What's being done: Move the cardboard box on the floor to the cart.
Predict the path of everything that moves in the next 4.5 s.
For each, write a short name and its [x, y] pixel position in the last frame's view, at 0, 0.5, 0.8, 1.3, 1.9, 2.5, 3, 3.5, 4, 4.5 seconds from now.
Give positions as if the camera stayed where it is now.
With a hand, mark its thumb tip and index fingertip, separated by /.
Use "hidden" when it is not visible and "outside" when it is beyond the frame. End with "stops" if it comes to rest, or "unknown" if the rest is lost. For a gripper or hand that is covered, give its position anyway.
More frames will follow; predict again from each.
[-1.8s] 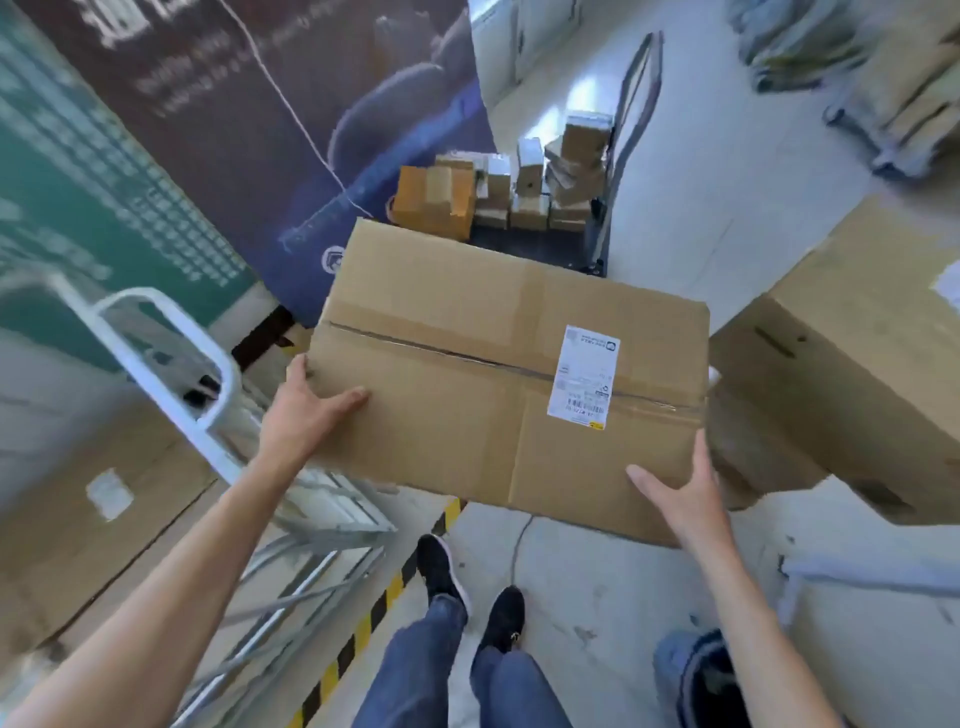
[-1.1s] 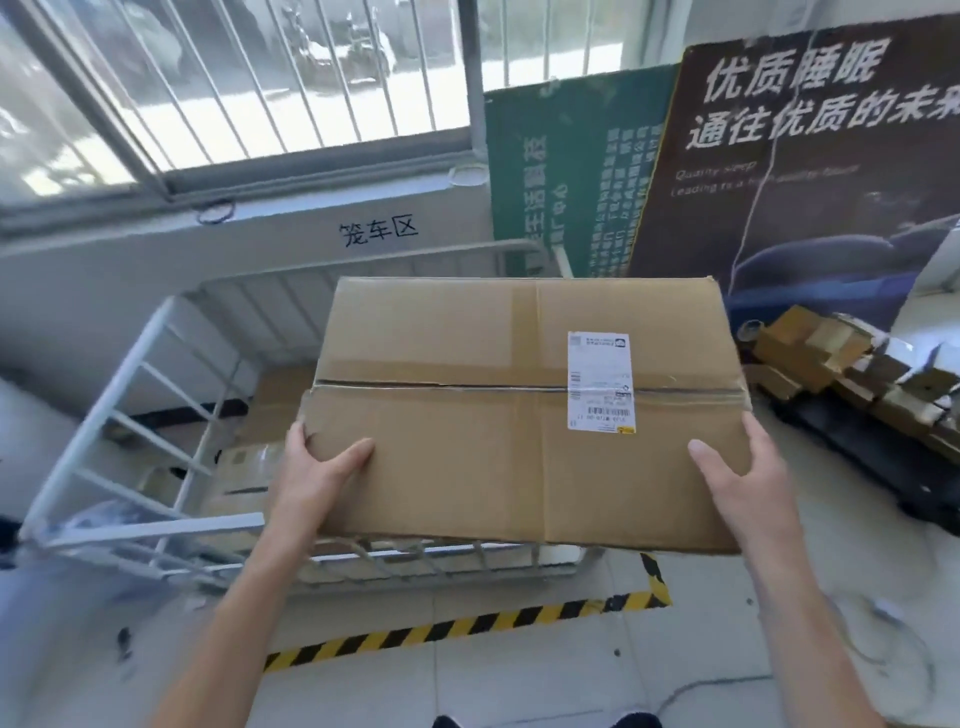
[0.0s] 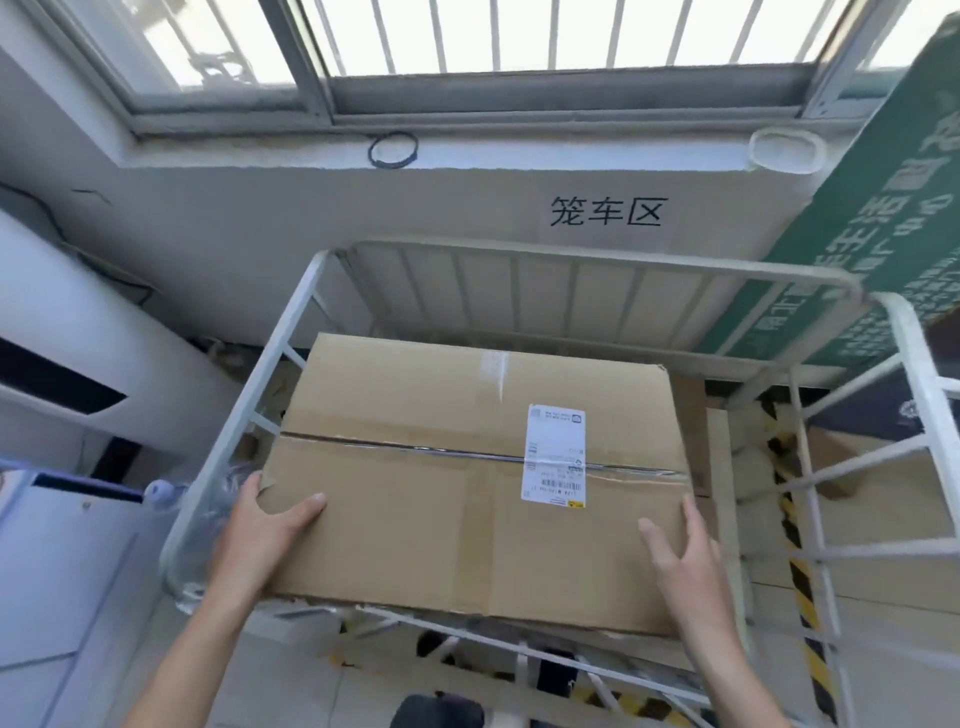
large taped cardboard box with white label: [477, 477] [439, 512] [415, 508] [407, 524] [402, 538] [390, 521] [390, 519] [390, 519] [390, 519] [395, 507]
left hand: [324, 495]/[279, 475] [309, 495]/[287, 486] [303, 486]/[282, 481] [360, 512]/[344, 479] [385, 515]/[384, 471] [407, 515]/[416, 484] [489, 565]/[511, 518] [527, 616]/[544, 566] [388, 550]/[390, 497] [365, 538]/[349, 486]
right hand: [643, 519]/[685, 491] [522, 526]/[555, 515] [486, 513]/[515, 506] [465, 550]/[495, 530] [469, 541]/[485, 509] [484, 526]/[506, 505] [545, 630]/[576, 591] [587, 683]/[615, 634] [452, 557]/[471, 503] [435, 560]/[471, 519]

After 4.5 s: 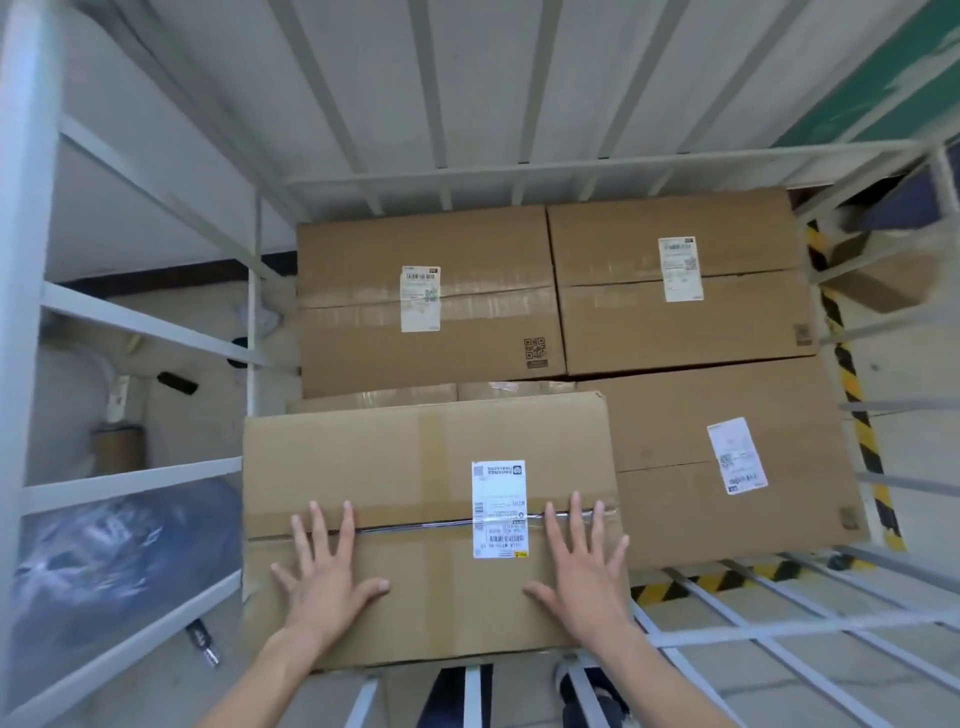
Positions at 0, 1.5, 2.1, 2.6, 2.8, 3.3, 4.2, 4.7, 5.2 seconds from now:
large taped cardboard box with white label: [432, 525] outside stops
left hand: [391, 578]/[329, 505] outside unknown
right hand: [521, 580]/[558, 501] outside unknown

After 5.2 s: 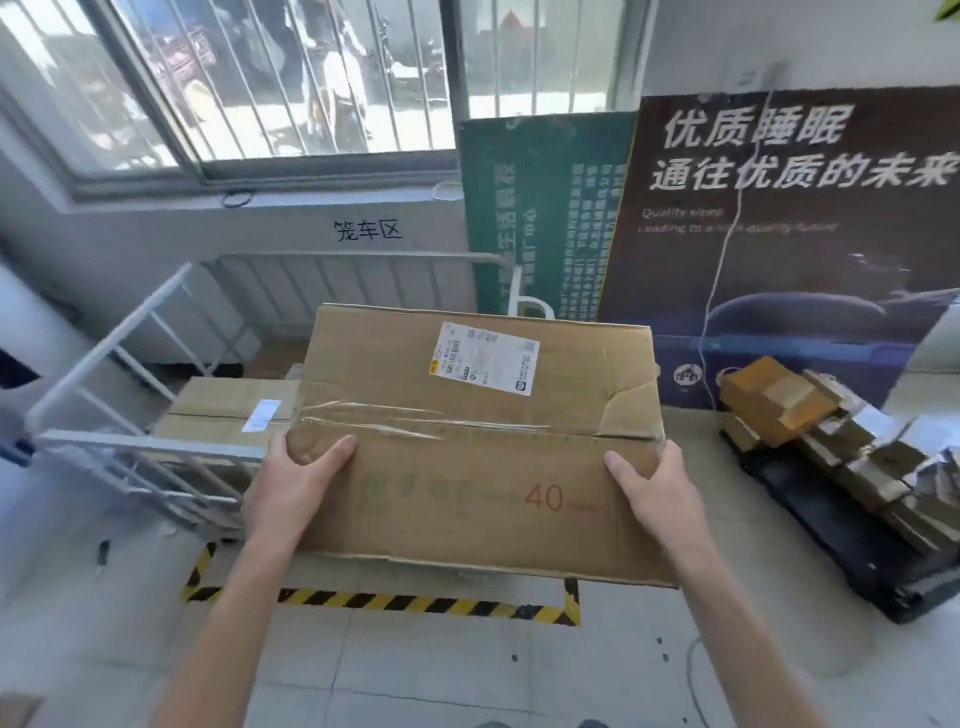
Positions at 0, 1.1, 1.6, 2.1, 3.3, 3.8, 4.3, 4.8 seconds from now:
cardboard box with red 40 print: [480, 440] [260, 309] [217, 303] [226, 343] [254, 338] [230, 322] stops
left hand: [350, 432]/[307, 435] [167, 297]/[150, 322] [142, 294]/[128, 298] [160, 331]/[152, 337] [216, 352]/[208, 343] [201, 273]/[203, 260] [144, 220]/[152, 202] [276, 232]/[299, 206]
right hand: [612, 449]/[649, 443] [332, 290]/[365, 287] [261, 306]/[298, 304] [270, 339]/[291, 334] [298, 350]/[318, 341] [226, 267]/[245, 256] [163, 220]/[195, 205] [281, 237]/[323, 220]

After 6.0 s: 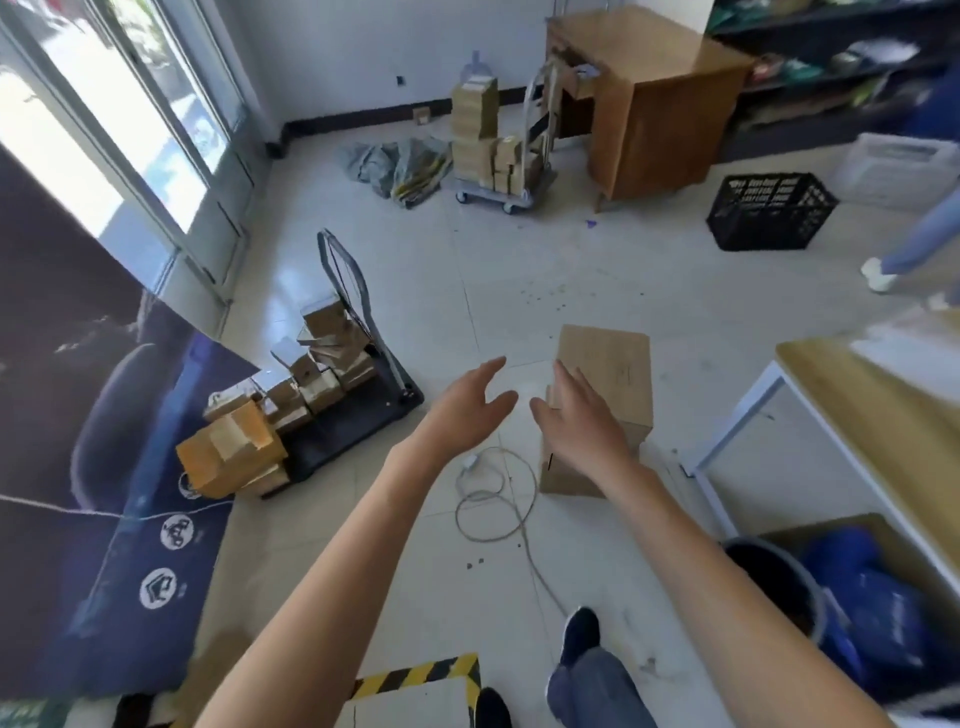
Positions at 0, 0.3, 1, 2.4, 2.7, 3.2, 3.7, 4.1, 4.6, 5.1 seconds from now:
plain cardboard box with black rectangular stamp: [607, 383] [607, 383] [607, 383] [544, 337] [477, 338] [341, 597] outside outside outside hidden
left hand: [514, 390]/[501, 354] [579, 340]/[569, 323] [609, 336]/[612, 317] [517, 355]/[491, 352] [465, 375]/[422, 394] [372, 709]/outside outside unknown
right hand: [534, 394]/[558, 356] [598, 331]/[619, 311] [604, 385]/[630, 380] [580, 347]/[611, 325] [521, 331]/[525, 296] [402, 527]/[362, 469] outside outside outside unknown

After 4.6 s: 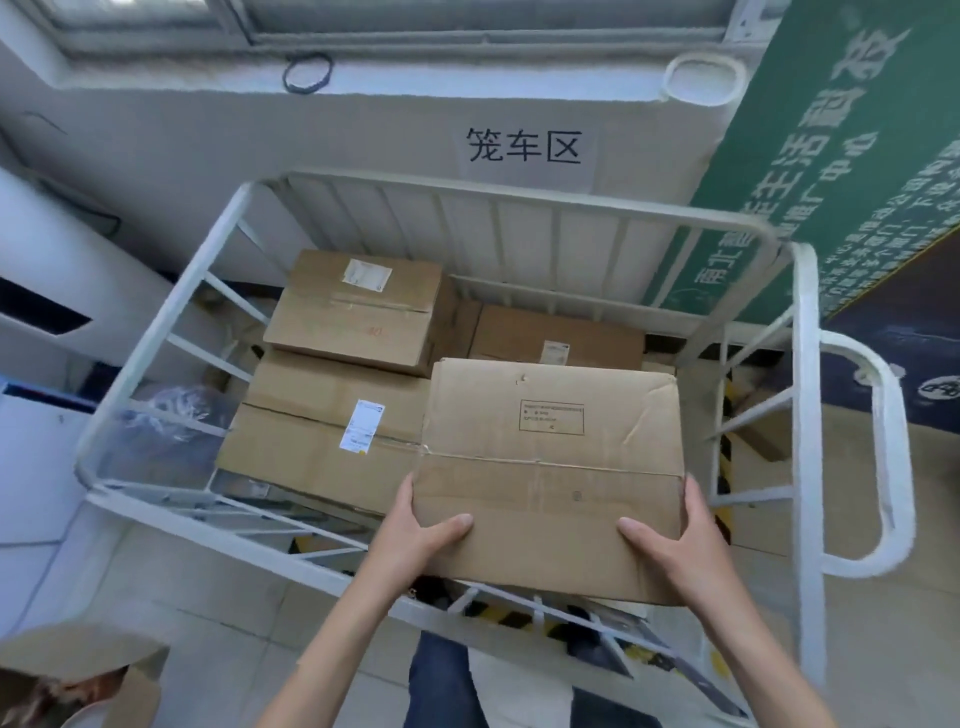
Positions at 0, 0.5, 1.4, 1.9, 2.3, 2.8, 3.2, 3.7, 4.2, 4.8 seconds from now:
plain cardboard box with black rectangular stamp: [550, 476] [384, 441] [349, 417] stops
left hand: [475, 518]/[431, 470] [290, 446]/[276, 422] [373, 475]/[385, 415] outside unknown
right hand: [617, 518]/[679, 464] [378, 460]/[422, 434] [410, 475]/[456, 445] outside unknown

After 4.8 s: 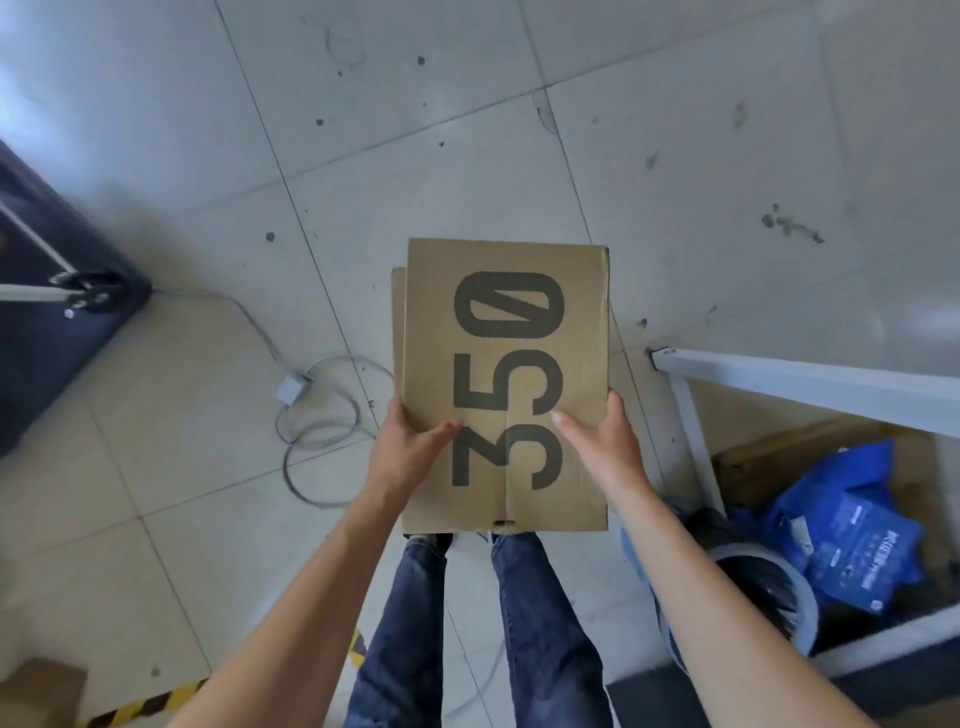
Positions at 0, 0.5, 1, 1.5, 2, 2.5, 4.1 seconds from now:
cardboard shoebox marked 350: [506, 384] [477, 239] hidden hidden hidden hidden outside
left hand: [460, 420]/[423, 398] [259, 316]/[162, 261] unknown
right hand: [552, 412]/[590, 391] [928, 160]/outside unknown

